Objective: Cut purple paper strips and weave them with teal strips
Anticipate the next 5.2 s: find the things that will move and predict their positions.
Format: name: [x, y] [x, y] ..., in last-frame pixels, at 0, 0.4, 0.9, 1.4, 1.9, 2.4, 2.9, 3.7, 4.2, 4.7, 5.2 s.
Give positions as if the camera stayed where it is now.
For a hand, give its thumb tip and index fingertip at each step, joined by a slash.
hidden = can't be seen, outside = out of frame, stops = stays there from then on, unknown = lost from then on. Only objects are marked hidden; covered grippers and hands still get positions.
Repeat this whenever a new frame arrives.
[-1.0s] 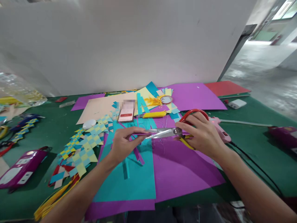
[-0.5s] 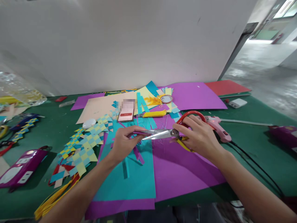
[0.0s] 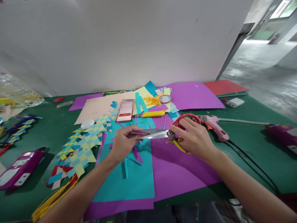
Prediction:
scissors with red and yellow handles: [170, 134] [169, 133] [170, 134] [170, 133] [169, 132] [166, 133] [170, 130] [182, 120] [189, 115] [174, 137] [170, 138]
long purple paper strip: [151, 133] [151, 132] [151, 132] [153, 132] [152, 130] [152, 132] [158, 136] [163, 132] [158, 127] [146, 135] [144, 126]
left hand: [143, 134]/[145, 133] [142, 135]/[144, 133] [145, 134]/[145, 135] [147, 133]/[146, 133] [146, 133]/[147, 135] [148, 136]/[149, 137] [149, 133]/[150, 136] [143, 128]/[144, 127] [134, 127]/[136, 124] [121, 121]/[123, 117] [150, 133]/[153, 140]
right hand: [174, 133]/[170, 129] [173, 134]/[171, 130] [172, 135]/[171, 130] [173, 134]/[172, 129] [171, 134]/[170, 128] [168, 136]/[168, 130] [169, 135]/[169, 129] [174, 128]/[176, 122] [178, 123]/[180, 116] [172, 152]/[169, 141] [165, 156]/[164, 140]

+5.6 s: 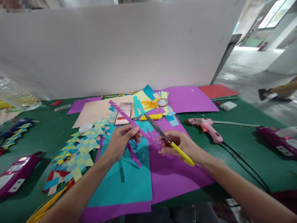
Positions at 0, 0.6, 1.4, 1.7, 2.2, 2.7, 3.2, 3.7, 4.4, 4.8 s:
scissors with red and yellow handles: [167, 141] [166, 139] [170, 135] [168, 139] [167, 140] [167, 140] [167, 140] [170, 136] [167, 136] [167, 140]
long purple paper strip: [139, 129] [114, 126] [86, 147] [84, 149] [86, 149] [85, 149] [85, 150] [87, 153] [90, 154] [91, 155]
left hand: [140, 128]/[140, 135] [146, 134]/[146, 136] [147, 142]/[146, 141] [146, 141]/[145, 139] [148, 142]/[146, 141] [146, 141]/[146, 139] [146, 139]/[146, 139] [152, 144]/[150, 144] [149, 143]/[150, 144] [145, 142]/[147, 141]
right hand: [161, 153]/[159, 143] [159, 150]/[159, 143] [167, 147]/[168, 133] [165, 150]/[166, 136] [168, 143]/[165, 136] [173, 140]/[165, 136] [175, 139]/[166, 137] [162, 146]/[164, 136] [162, 150]/[163, 135] [165, 155]/[165, 137]

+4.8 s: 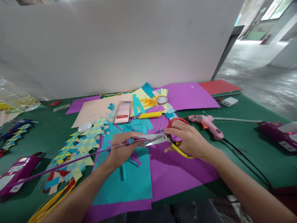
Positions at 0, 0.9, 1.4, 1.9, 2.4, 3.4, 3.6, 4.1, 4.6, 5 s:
scissors with red and yellow handles: [167, 138] [167, 139] [167, 138] [167, 136] [172, 129] [164, 137] [163, 138] [164, 140] [165, 136] [165, 136]
long purple paper strip: [88, 155] [90, 150] [89, 148] [101, 143] [101, 139] [104, 142] [104, 142] [106, 143] [107, 140] [107, 139]
left hand: [144, 140]/[146, 139] [144, 140]/[145, 141] [143, 139]/[146, 141] [156, 146]/[155, 147] [144, 137]/[146, 137] [147, 140]/[148, 143] [146, 140]/[147, 143] [144, 141]/[149, 140] [149, 140]/[150, 141] [152, 143]/[152, 143]
right hand: [164, 153]/[164, 135] [167, 141]/[165, 136] [173, 137]/[167, 135] [161, 146]/[161, 136] [165, 144]/[167, 129] [161, 153]/[162, 137] [160, 153]/[161, 138] [160, 152]/[162, 139] [160, 150]/[163, 136] [163, 143]/[160, 134]

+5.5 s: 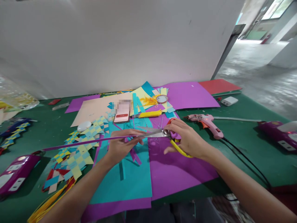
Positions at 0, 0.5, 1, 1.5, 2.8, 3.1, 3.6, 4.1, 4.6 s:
scissors with red and yellow handles: [166, 133] [164, 138] [164, 138] [168, 132] [164, 137] [163, 137] [164, 138] [169, 133] [165, 135]
long purple paper strip: [111, 138] [113, 138] [113, 139] [113, 142] [118, 139] [119, 138] [119, 137] [126, 127] [129, 132]
left hand: [144, 138]/[144, 137] [143, 137]/[146, 136] [142, 138]/[146, 136] [148, 139]/[149, 140] [145, 137]/[146, 137] [140, 137]/[145, 136] [142, 136]/[145, 137] [137, 130]/[138, 135] [140, 135]/[143, 137]
right hand: [163, 153]/[163, 132] [160, 155]/[162, 137] [161, 155]/[162, 138] [161, 142]/[163, 131] [160, 152]/[162, 136] [160, 154]/[163, 137] [163, 154]/[165, 136] [167, 147]/[169, 131] [163, 155]/[164, 134]

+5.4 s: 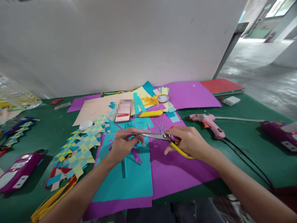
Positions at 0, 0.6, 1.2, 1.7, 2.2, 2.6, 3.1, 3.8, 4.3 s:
long purple paper strip: [132, 134] [136, 132] [137, 132] [137, 134] [137, 133] [137, 132] [142, 130] [141, 131] [145, 128]
left hand: [142, 134]/[147, 134] [146, 137]/[145, 144] [143, 133]/[146, 136] [142, 136]/[146, 138] [142, 136]/[145, 140] [145, 135]/[146, 138] [139, 130]/[141, 136] [143, 132]/[144, 140] [139, 128]/[140, 135]
right hand: [163, 155]/[165, 137] [170, 141]/[163, 134] [162, 148]/[164, 131] [159, 150]/[163, 136] [160, 149]/[164, 135] [162, 147]/[165, 134] [163, 149]/[165, 131] [162, 149]/[165, 134] [164, 148]/[166, 131]

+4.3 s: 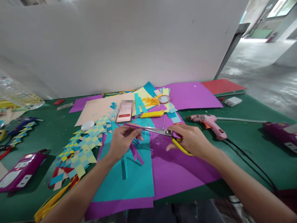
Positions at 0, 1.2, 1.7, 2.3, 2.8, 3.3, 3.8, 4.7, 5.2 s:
scissors with red and yellow handles: [168, 133] [169, 133] [168, 133] [166, 134] [168, 132] [177, 119] [152, 104] [148, 104] [148, 104]
long purple paper strip: [146, 129] [148, 129] [149, 129] [150, 132] [154, 136] [139, 161] [105, 160] [147, 144] [142, 134]
left hand: [141, 129]/[141, 135] [140, 129]/[142, 130] [142, 131]/[143, 133] [146, 133]/[146, 137] [148, 133]/[148, 136] [122, 118]/[124, 126] [112, 111]/[112, 114] [119, 114]/[118, 114] [111, 105]/[111, 108]
right hand: [166, 149]/[168, 132] [167, 150]/[168, 133] [166, 149]/[168, 133] [164, 148]/[167, 133] [164, 143]/[168, 132] [177, 124]/[177, 118] [155, 107]/[152, 103] [132, 136]/[138, 148] [155, 136]/[156, 140]

